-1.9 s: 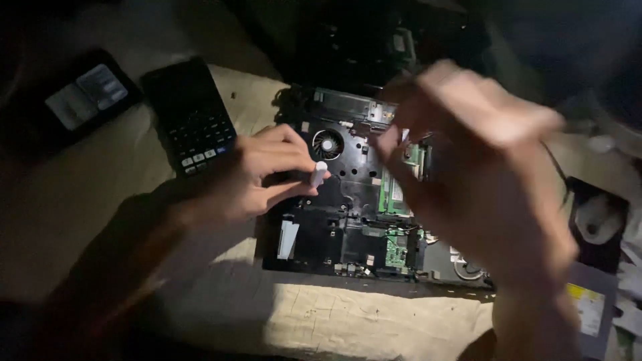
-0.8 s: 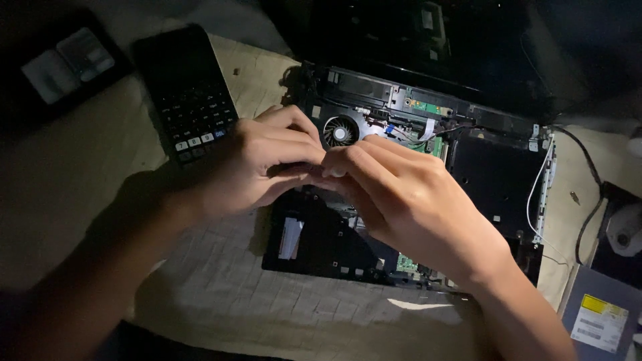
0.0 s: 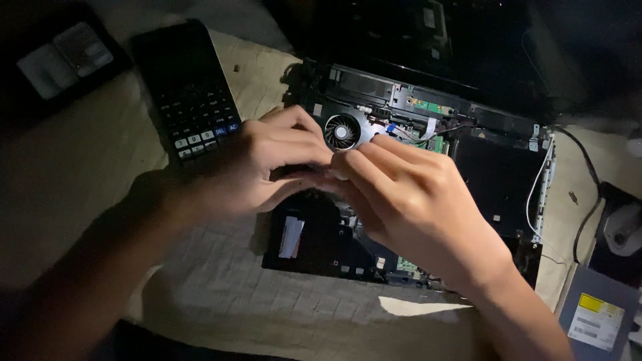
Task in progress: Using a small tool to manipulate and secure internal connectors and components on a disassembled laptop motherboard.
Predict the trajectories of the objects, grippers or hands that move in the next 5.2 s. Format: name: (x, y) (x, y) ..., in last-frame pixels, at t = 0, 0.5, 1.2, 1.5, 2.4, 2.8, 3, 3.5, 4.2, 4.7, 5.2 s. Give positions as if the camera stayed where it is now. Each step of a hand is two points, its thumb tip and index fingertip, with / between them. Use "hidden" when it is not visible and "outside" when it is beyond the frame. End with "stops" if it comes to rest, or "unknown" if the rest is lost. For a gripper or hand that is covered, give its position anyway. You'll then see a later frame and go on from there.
left hand: (334, 188)/(336, 170) (336, 185)/(327, 171) (340, 197)/(339, 168) (333, 183)/(328, 182) (343, 190)/(332, 191) (332, 180)/(348, 169) (338, 201)/(343, 169) (336, 182)/(334, 191) (322, 191)/(342, 179) (340, 195)/(352, 184) (336, 191)/(330, 181)
right hand: (332, 173)/(353, 181) (321, 180)/(333, 161) (309, 178)/(331, 157) (329, 181)/(340, 184) (360, 174)/(351, 191) (349, 181)/(350, 190) (348, 169)/(346, 180) (342, 196)/(342, 179) (304, 178)/(342, 169) (354, 174)/(347, 167) (331, 174)/(340, 172)

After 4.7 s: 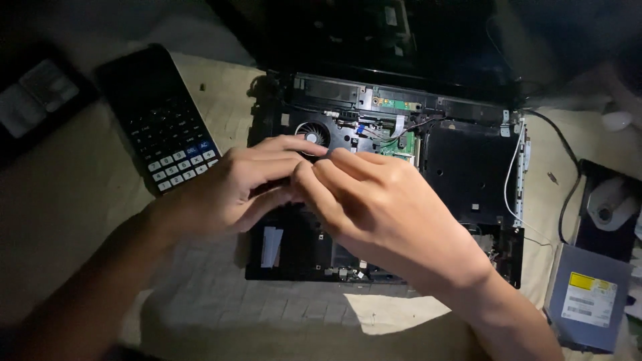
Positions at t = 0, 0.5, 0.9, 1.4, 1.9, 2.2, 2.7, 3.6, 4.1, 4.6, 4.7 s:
small white screwdriver: hidden hidden hidden hidden hidden hidden (467, 196) (439, 278) (424, 269) (435, 276) (434, 277)
left hand: (306, 203)/(319, 190) (304, 198)/(297, 189) (298, 195)/(310, 179) (299, 193)/(307, 186) (294, 191)/(299, 190) (291, 190)/(301, 189) (278, 168)/(315, 156) (372, 290)/(390, 273) (365, 296)/(381, 253) stops
right hand: (317, 181)/(307, 175) (295, 183)/(304, 180) (322, 186)/(306, 184) (327, 192)/(297, 180) (333, 207)/(303, 196) (323, 204)/(301, 199) (492, 210)/(485, 190) (426, 289)/(436, 277) (411, 274)/(419, 271) (414, 270)/(418, 263) (413, 270)/(417, 262)

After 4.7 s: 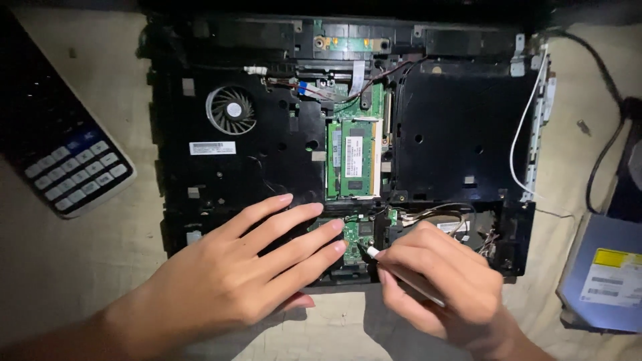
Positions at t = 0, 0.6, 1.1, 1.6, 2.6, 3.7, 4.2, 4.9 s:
small white screwdriver: (403, 277) (391, 269) (405, 278) (404, 271) (401, 273) (395, 267) stops

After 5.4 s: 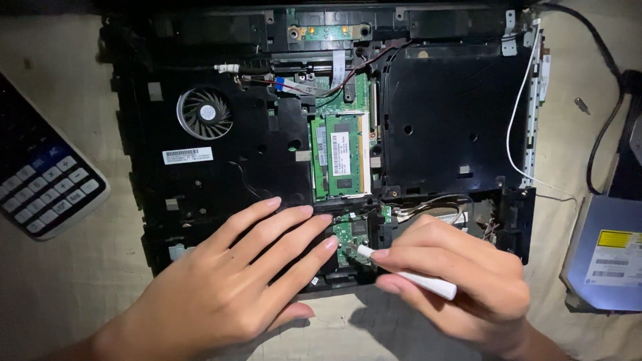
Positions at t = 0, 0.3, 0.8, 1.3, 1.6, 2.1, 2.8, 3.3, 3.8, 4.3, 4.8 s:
small white screwdriver: (403, 272) (390, 273) (372, 257) (368, 258) (367, 255) (373, 263) (372, 259) (372, 257) (376, 306) (339, 292) (334, 300)
left hand: (322, 313)/(329, 241) (324, 312)/(333, 239) (325, 312)/(335, 239) (327, 310)/(335, 239) (327, 312)/(336, 239) (327, 313)/(335, 240) (327, 312)/(337, 239) (328, 311)/(336, 239) (329, 312)/(334, 240) (313, 293)/(325, 253) (219, 307)/(251, 215)
right hand: (373, 277)/(378, 252) (362, 279)/(365, 258) (355, 261)/(375, 250) (360, 262)/(362, 241) (365, 252)/(367, 234) (362, 255)/(367, 242) (364, 252)/(368, 239) (372, 261)/(371, 237) (387, 318)/(383, 302) (343, 306)/(337, 296) (317, 331)/(339, 306)

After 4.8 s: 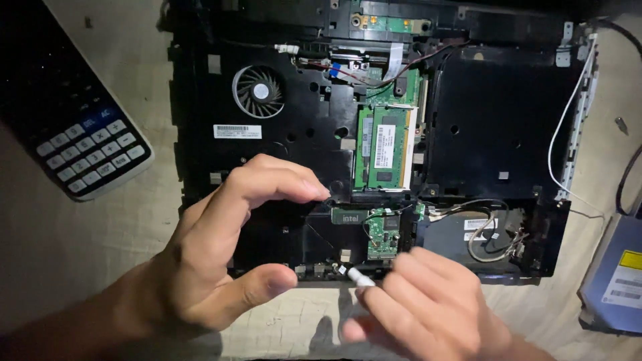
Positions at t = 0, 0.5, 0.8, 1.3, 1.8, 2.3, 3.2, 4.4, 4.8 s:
small white screwdriver: (371, 288) (379, 307) (372, 289) (382, 295) (379, 300) (376, 299) (377, 305) (433, 232) (429, 230)
left hand: (287, 275)/(310, 192) (278, 289)/(303, 193) (281, 283)/(308, 193) (295, 281)/(315, 205) (304, 281)/(322, 216) (307, 282)/(325, 220) (313, 280)/(327, 231) (355, 284)/(367, 222) (354, 279)/(364, 219)
right hand: (354, 316)/(375, 295) (351, 295)/(356, 301) (359, 301)/(378, 297) (357, 306)/(370, 289) (357, 310)/(358, 295) (351, 290)/(360, 291) (349, 296)/(361, 302) (424, 231)/(440, 231) (425, 232)/(439, 229)

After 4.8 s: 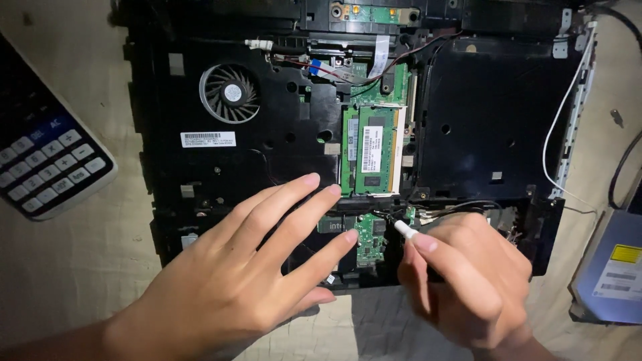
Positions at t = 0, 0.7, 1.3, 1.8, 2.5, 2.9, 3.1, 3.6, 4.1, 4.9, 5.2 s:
small white screwdriver: (416, 240) (422, 239) (431, 248) (429, 243) (424, 283) (409, 267) (408, 269) (408, 271) (414, 268) (471, 285) (446, 267)
left hand: (340, 292)/(348, 230) (348, 285)/(334, 222) (336, 284)/(333, 219) (338, 284)/(336, 225) (336, 275)/(329, 216) (332, 275)/(327, 219) (330, 273)/(328, 218) (324, 280)/(324, 222) (239, 268)/(273, 230) unknown
right hand: (412, 241)/(427, 240) (418, 236)/(437, 233) (417, 247)/(443, 234) (416, 235)/(436, 225) (398, 274)/(407, 264) (398, 279)/(408, 256) (398, 265)/(405, 248) (405, 263)/(416, 251) (408, 262)/(423, 251) (438, 291)/(476, 265) (429, 270)/(436, 251)

